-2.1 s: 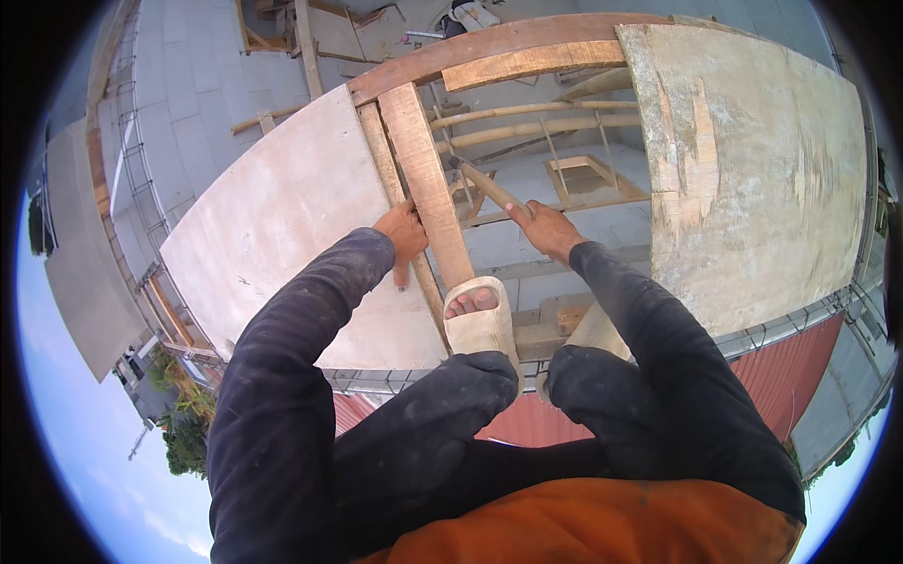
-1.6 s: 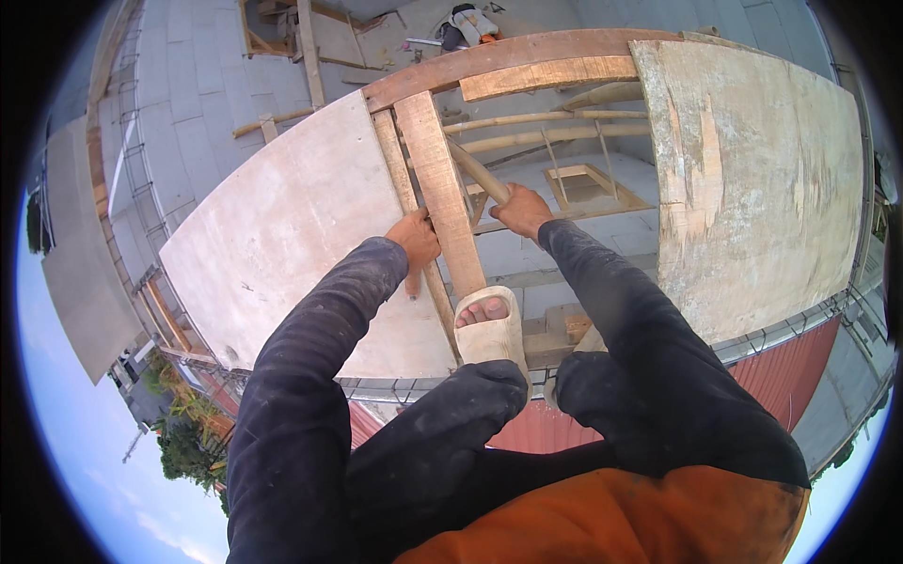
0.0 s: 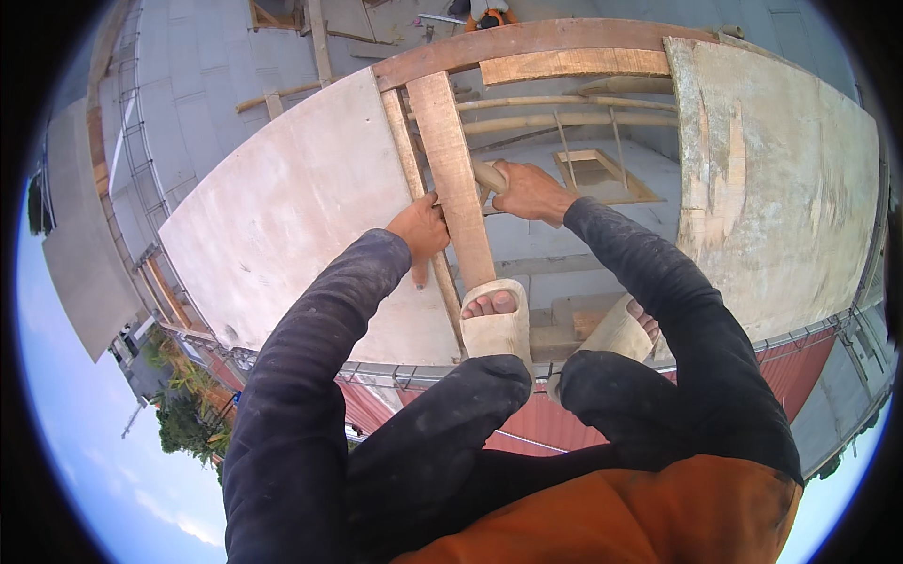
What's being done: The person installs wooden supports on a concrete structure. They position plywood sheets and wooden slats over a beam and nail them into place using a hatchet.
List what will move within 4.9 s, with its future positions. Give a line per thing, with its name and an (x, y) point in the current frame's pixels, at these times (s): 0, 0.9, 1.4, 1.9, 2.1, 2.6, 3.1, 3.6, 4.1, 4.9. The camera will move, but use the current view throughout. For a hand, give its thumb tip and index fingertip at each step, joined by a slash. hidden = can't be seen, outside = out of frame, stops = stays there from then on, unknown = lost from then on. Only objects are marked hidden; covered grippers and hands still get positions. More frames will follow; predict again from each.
hatchet with wooden handle: (488, 176) (498, 155) (498, 152) (504, 148) (548, 206) (558, 279) (560, 285) (557, 297) (555, 284) (561, 271)
left hand: (413, 280)/(435, 231) (416, 277)/(440, 229) (415, 274)/(438, 228) (414, 275)/(435, 229) (416, 269)/(433, 230) (453, 268)/(449, 263) (454, 266)/(450, 262) (454, 264)/(450, 262) (451, 264)/(447, 261) (453, 274)/(450, 271)
right hand: (508, 199)/(508, 183) (514, 185)/(518, 173) (516, 182)/(520, 166) (528, 180)/(533, 161) (578, 227)/(577, 208) (577, 280)/(566, 267) (583, 293)/(566, 277) (578, 286)/(566, 270) (575, 269)/(565, 252) (584, 276)/(576, 257)

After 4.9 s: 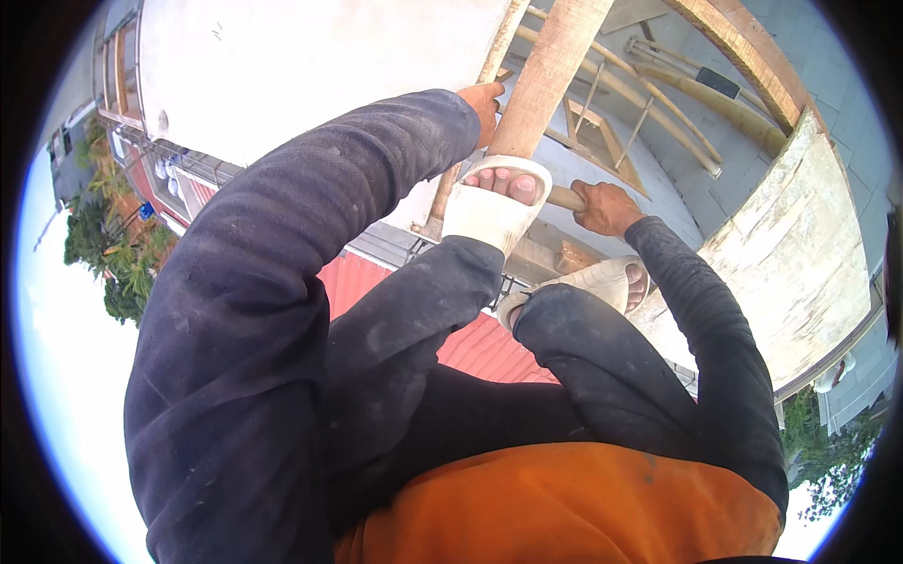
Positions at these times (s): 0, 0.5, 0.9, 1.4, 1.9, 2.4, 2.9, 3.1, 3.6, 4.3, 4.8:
hatchet with wooden handle: (563, 197) (568, 191) (545, 214) (556, 178) (599, 124) (601, 119) (599, 126) (541, 213) (551, 168) (548, 199) (544, 206)
right hand: (584, 216)/(584, 194) (585, 204)/(579, 180) (580, 209)/(573, 189) (571, 209)/(568, 189) (588, 178)/(594, 164) (593, 165)/(603, 154) (605, 170)/(611, 155) (570, 210)/(564, 192) (567, 205)/(563, 187) (567, 214)/(556, 192) (567, 206)/(558, 184)

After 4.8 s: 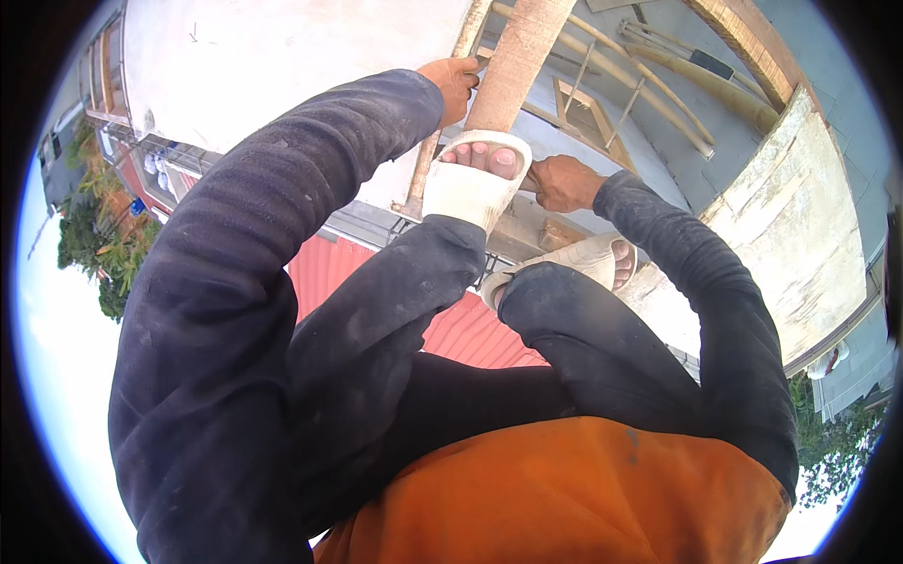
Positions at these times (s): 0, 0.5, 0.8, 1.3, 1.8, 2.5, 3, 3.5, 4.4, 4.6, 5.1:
hatchet with wooden handle: (529, 183) (560, 109) (578, 97) (577, 25) (578, 27) (556, 31) (564, 29) (588, 57) (621, 58) (631, 29) outside
left hand: (429, 110)/(433, 102) (435, 114)/(436, 108) (425, 127)/(451, 87) (420, 61)/(470, 42) (411, 60)/(457, 44) (414, 65)/(461, 44) (420, 63)/(462, 43) (454, 47)/(489, 39) (407, 162)/(378, 94) (432, 133)/(395, 52) (375, 128)/(355, 78)
right hand: (553, 183)/(544, 161) (572, 141)/(594, 128) (593, 134)/(612, 132) (566, 47)/(575, 40) (563, 57)/(567, 52) (545, 49)/(550, 36) (543, 44)/(553, 33) (580, 74)/(589, 62) (660, 132)/(692, 114) (663, 86)/(692, 73) (693, 19)/(719, 24)

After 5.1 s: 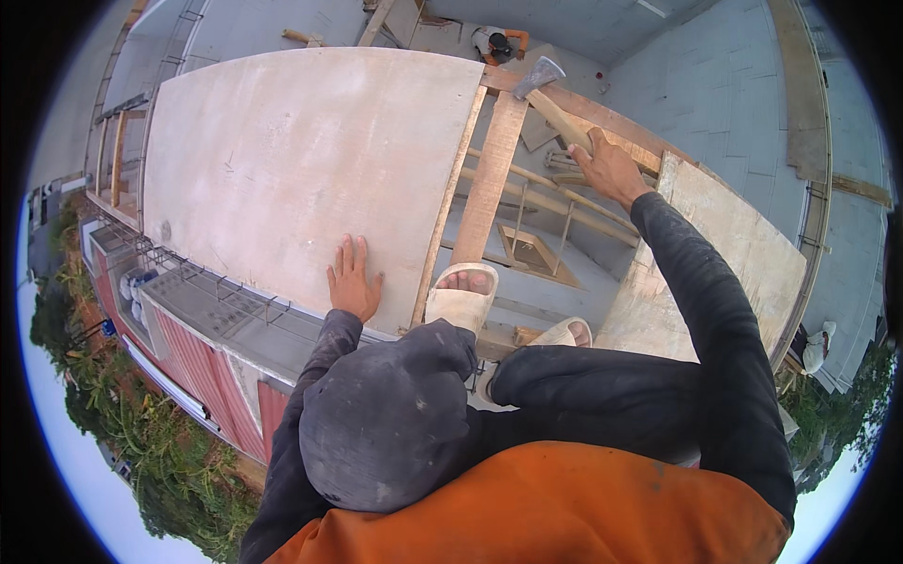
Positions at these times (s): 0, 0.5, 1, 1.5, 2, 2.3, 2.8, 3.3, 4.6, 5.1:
hatchet with wooden handle: (557, 117) (558, 115) (563, 118) (562, 118) (573, 128) (567, 122) (561, 129) (537, 144) (500, 109) (502, 116)
small metal nail: hidden hidden hidden hidden (240, 171) (234, 174) (261, 158) (460, 87) (460, 93) hidden
left hand: (376, 276)/(360, 237) (371, 249)/(365, 238) (255, 195)/(254, 198) (236, 183)/(234, 180) (239, 176)/(236, 171) (237, 179)/(236, 176) (268, 160)/(268, 150) (459, 90)/(462, 88) (464, 99)/(466, 93) (461, 128)/(451, 91)
right hand: (572, 149)/(591, 141) (571, 138)/(589, 133) (573, 140)/(594, 143) (572, 143)/(603, 143) (576, 149)/(603, 146) (569, 144)/(598, 143) (570, 154)/(596, 152) (530, 187)/(540, 178) (497, 167)/(525, 135) (500, 167)/(525, 155)

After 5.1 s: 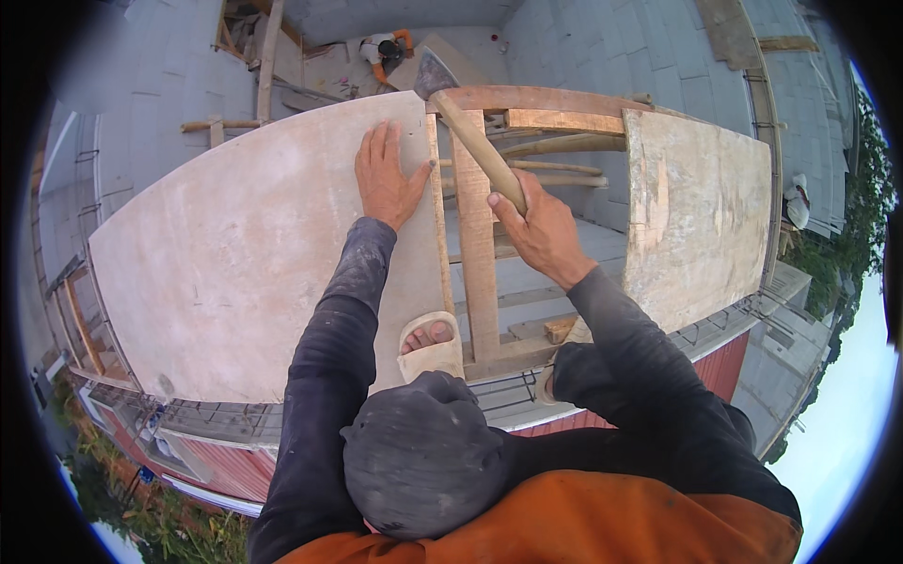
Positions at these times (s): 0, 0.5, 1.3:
left hand: (423, 161)/(397, 126) (432, 185)/(389, 141) unknown

